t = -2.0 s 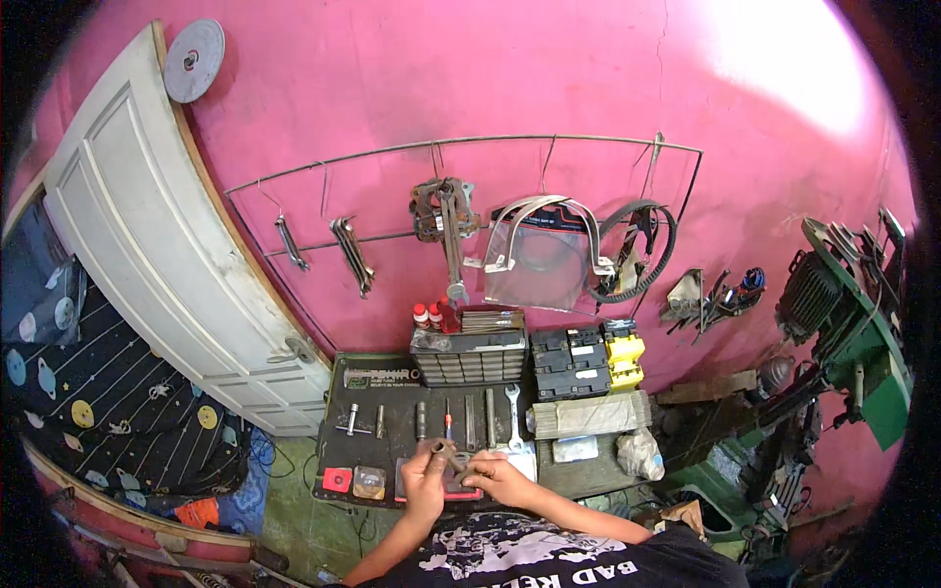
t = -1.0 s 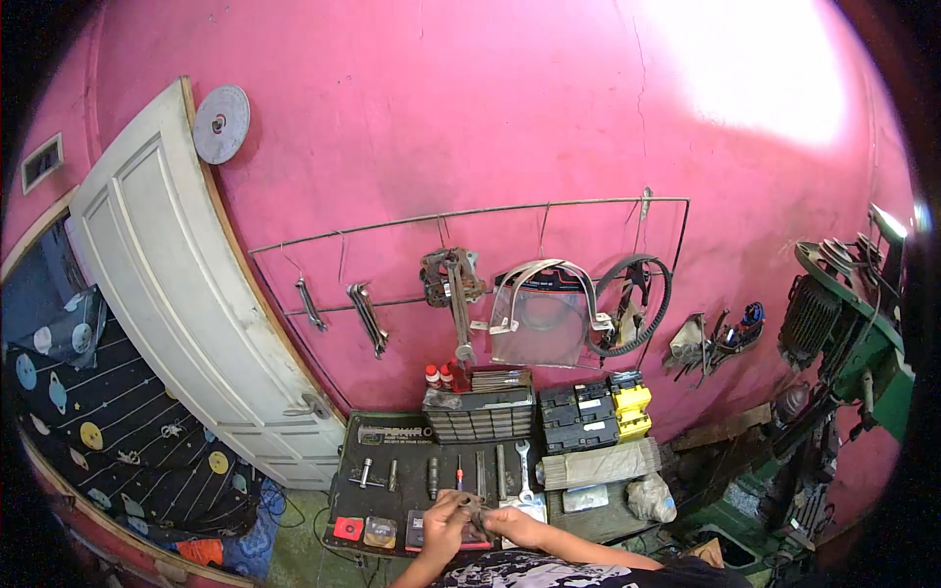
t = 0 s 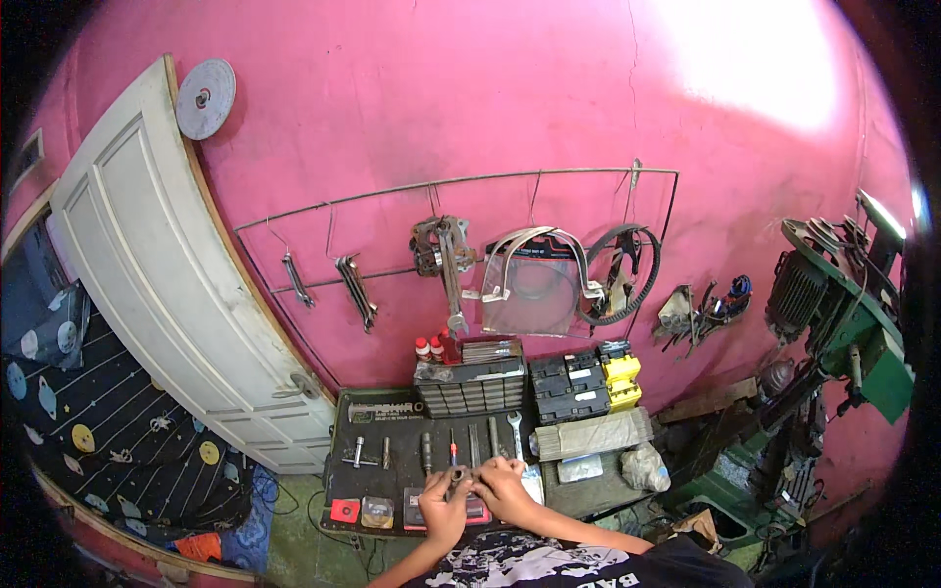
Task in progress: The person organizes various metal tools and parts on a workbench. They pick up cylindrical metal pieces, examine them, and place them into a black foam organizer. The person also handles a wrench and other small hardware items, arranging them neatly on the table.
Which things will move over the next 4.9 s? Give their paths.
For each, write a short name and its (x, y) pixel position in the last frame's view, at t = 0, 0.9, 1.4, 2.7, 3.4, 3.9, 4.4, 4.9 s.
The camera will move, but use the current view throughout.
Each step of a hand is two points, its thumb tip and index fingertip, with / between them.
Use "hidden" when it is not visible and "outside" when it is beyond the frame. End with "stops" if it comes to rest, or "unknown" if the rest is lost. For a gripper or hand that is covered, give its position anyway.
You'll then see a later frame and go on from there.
long steel socket wrench: (454, 482) (459, 492) (464, 487) (448, 469) (494, 464) (482, 490) (419, 490) (385, 527)
small dark piece of sandpaper: (473, 481) (477, 481) hidden (466, 482) (485, 468) (485, 470) (424, 473) (387, 514)
left hand: (467, 482)/(463, 472) (469, 487)/(466, 476) (482, 483)/(475, 475) (458, 469)/(454, 457) (496, 500)/(490, 495) (485, 518)/(486, 522) (420, 508)/(425, 521) (383, 538)/(386, 551)
right hand: (471, 489)/(472, 476) (472, 498)/(469, 483) (473, 491)/(471, 476) (466, 494)/(466, 486) (493, 460)/(480, 460) (505, 439)/(481, 473) (435, 439)/(422, 474) (388, 484)/(386, 522)

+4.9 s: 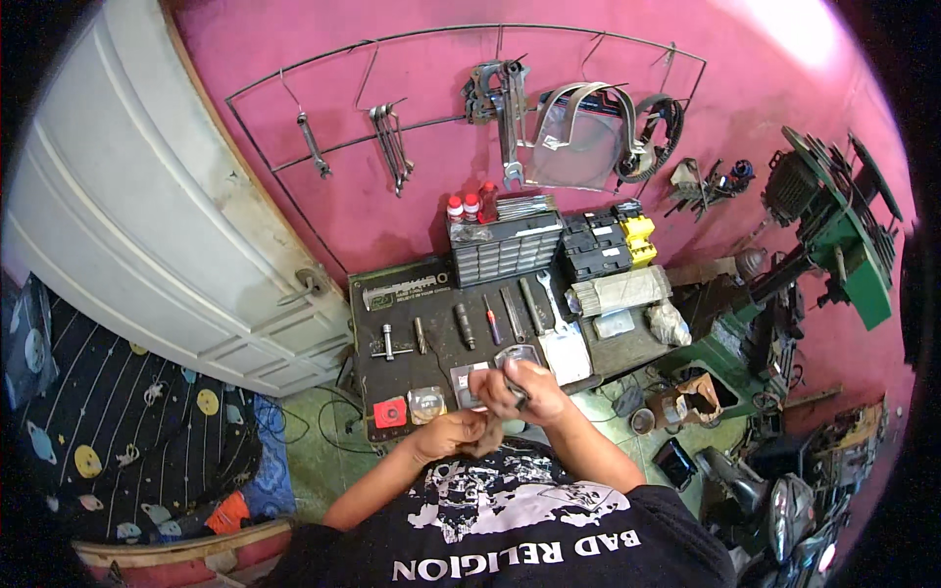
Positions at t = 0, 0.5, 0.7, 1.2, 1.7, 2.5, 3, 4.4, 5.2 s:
long steel socket wrench: (500, 412) (520, 418) (529, 385) (568, 370) (575, 377) (591, 379) (592, 379) (456, 406) (447, 333)
small dark piece of sandpaper: (515, 392) (546, 361) (559, 348) (588, 316) (612, 360) (612, 364) (604, 363) hidden hidden
left hand: (489, 427)/(492, 442) (509, 404)/(509, 419) (532, 398)/(529, 394) (557, 382)/(566, 380) (573, 382)/(573, 393) (585, 390)/(573, 381) (587, 391)/(580, 382) (457, 401)/(448, 404) (451, 330)/(445, 338)
right hand: (511, 354)/(510, 403) (530, 361)/(537, 407) (544, 332)/(540, 369) (598, 326)/(580, 314) (620, 365)/(617, 351) (609, 374)/(612, 367) (606, 370)/(606, 362) (548, 359)/(549, 350) (458, 363)/(463, 357)

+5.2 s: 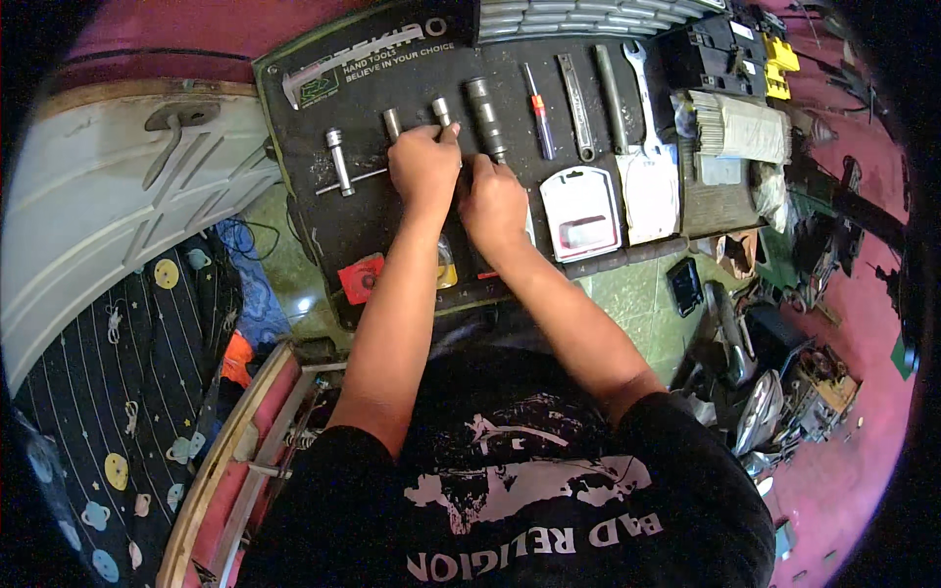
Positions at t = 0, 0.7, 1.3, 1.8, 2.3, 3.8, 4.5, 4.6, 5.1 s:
fluted steel end mill: (394, 128) (394, 128) (394, 128) (397, 128) (399, 128) (456, 184) (607, 200) (622, 199) (676, 225)
small dark piece of sandpaper: hidden hidden hidden hidden hidden (487, 233) (719, 63) (719, 65) (730, 233)
left hand: (455, 124)/(443, 135) (451, 127)/(430, 137) (416, 147)/(397, 148) (448, 120)/(425, 103) (422, 120)/(391, 107) (467, 210)/(461, 211) (628, 219)/(634, 220) (650, 229)/(652, 221) (709, 265)/(693, 244)
right hand: (469, 182)/(478, 171) (471, 178)/(471, 169) (459, 182)/(468, 166) (464, 184)/(463, 168) (461, 205)/(464, 188) (477, 243)/(494, 243) (721, 79)/(715, 51) (718, 75)/(712, 56) (741, 252)/(715, 208)

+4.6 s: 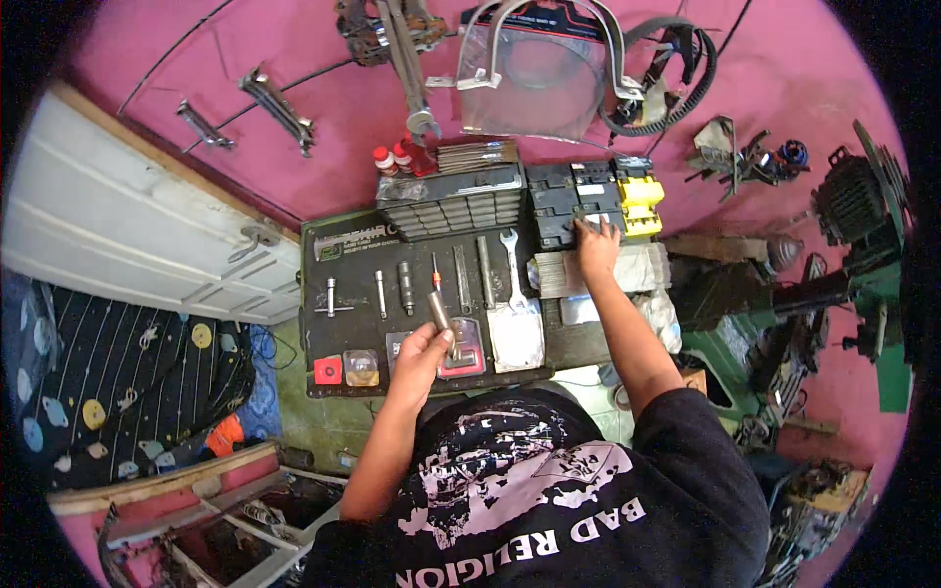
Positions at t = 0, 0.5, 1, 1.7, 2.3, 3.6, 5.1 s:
fluted steel end mill: (443, 322) (455, 330) (487, 344) (499, 364) (491, 361) (484, 368) (456, 371)
small dark piece of sandpaper: (579, 225) (474, 320) (501, 322) (518, 327) (502, 323) (500, 339) hidden
left hand: (445, 332)/(456, 331) (462, 341)/(462, 334) (488, 354)/(498, 351) (489, 377)/(508, 379) (488, 368)/(500, 369) (479, 374)/(490, 370) (447, 343)/(467, 345)
right hand: (578, 233)/(573, 220) (476, 328)/(466, 309) (492, 329)/(470, 310) (514, 333)/(483, 327) (501, 330)/(472, 321) (490, 354)/(471, 349) (484, 380)/(456, 373)

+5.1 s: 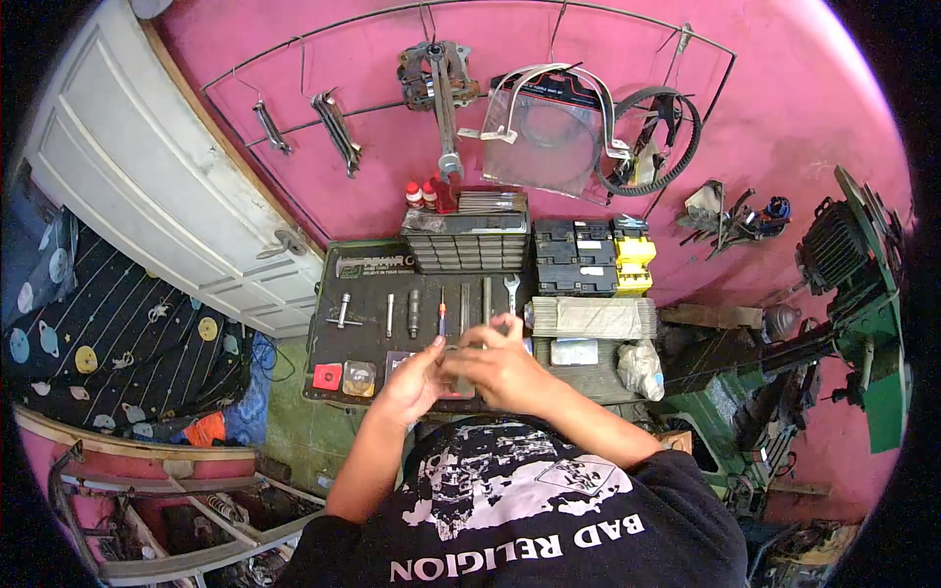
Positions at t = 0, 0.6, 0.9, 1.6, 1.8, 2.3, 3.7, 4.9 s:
fluted steel end mill: (448, 367) (462, 339) (467, 343) (464, 345) (460, 350) (457, 354) (479, 385) (465, 363)
small dark piece of sandpaper: hidden (482, 334) (481, 334) (477, 341) (474, 340) (472, 352) stops
left hand: (445, 345)/(462, 351) (458, 360)/(460, 348) (460, 362)/(458, 353) (459, 361)/(464, 356) (468, 367)/(455, 360) (468, 371)/(453, 368) (461, 392)/(491, 387) (471, 379)/(462, 372)
right hand: (472, 380)/(449, 367) (485, 343)/(478, 320) (475, 344)/(468, 336) (470, 348)/(445, 344) (466, 349)/(444, 342) (470, 361)/(470, 354) (484, 354)/(473, 349) (483, 365)/(481, 356)

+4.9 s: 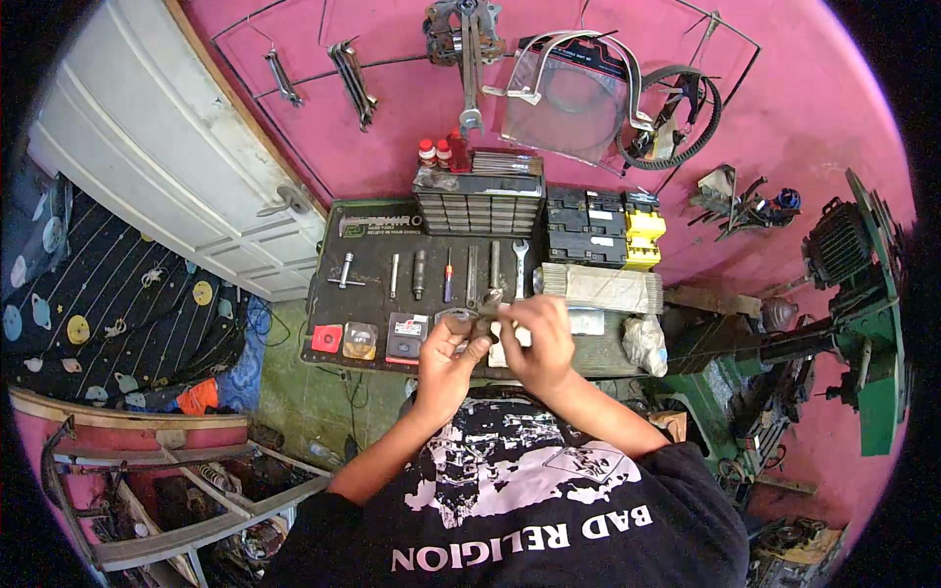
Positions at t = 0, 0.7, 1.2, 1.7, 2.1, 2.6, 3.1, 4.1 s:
fluted steel end mill: (481, 322) (470, 322) (472, 328) (473, 331) (471, 335) (476, 339) (478, 341) (465, 364)
small dark piece of sandpaper: (497, 309) (485, 305) (492, 293) (532, 285) (533, 316) (531, 317) (515, 326) (514, 359)
left hand: (487, 339)/(477, 331) (471, 336)/(459, 327) (472, 341)/(461, 329) (480, 344)/(464, 338) (479, 344)/(464, 340) (478, 352)/(466, 346) (481, 356)/(467, 344) (470, 360)/(463, 356)
right hand: (501, 324)/(503, 314) (494, 326)/(490, 309) (503, 315)/(503, 292) (543, 293)/(548, 283) (516, 334)/(494, 306) (521, 330)/(502, 310) (527, 328)/(513, 303) (506, 332)/(502, 341)

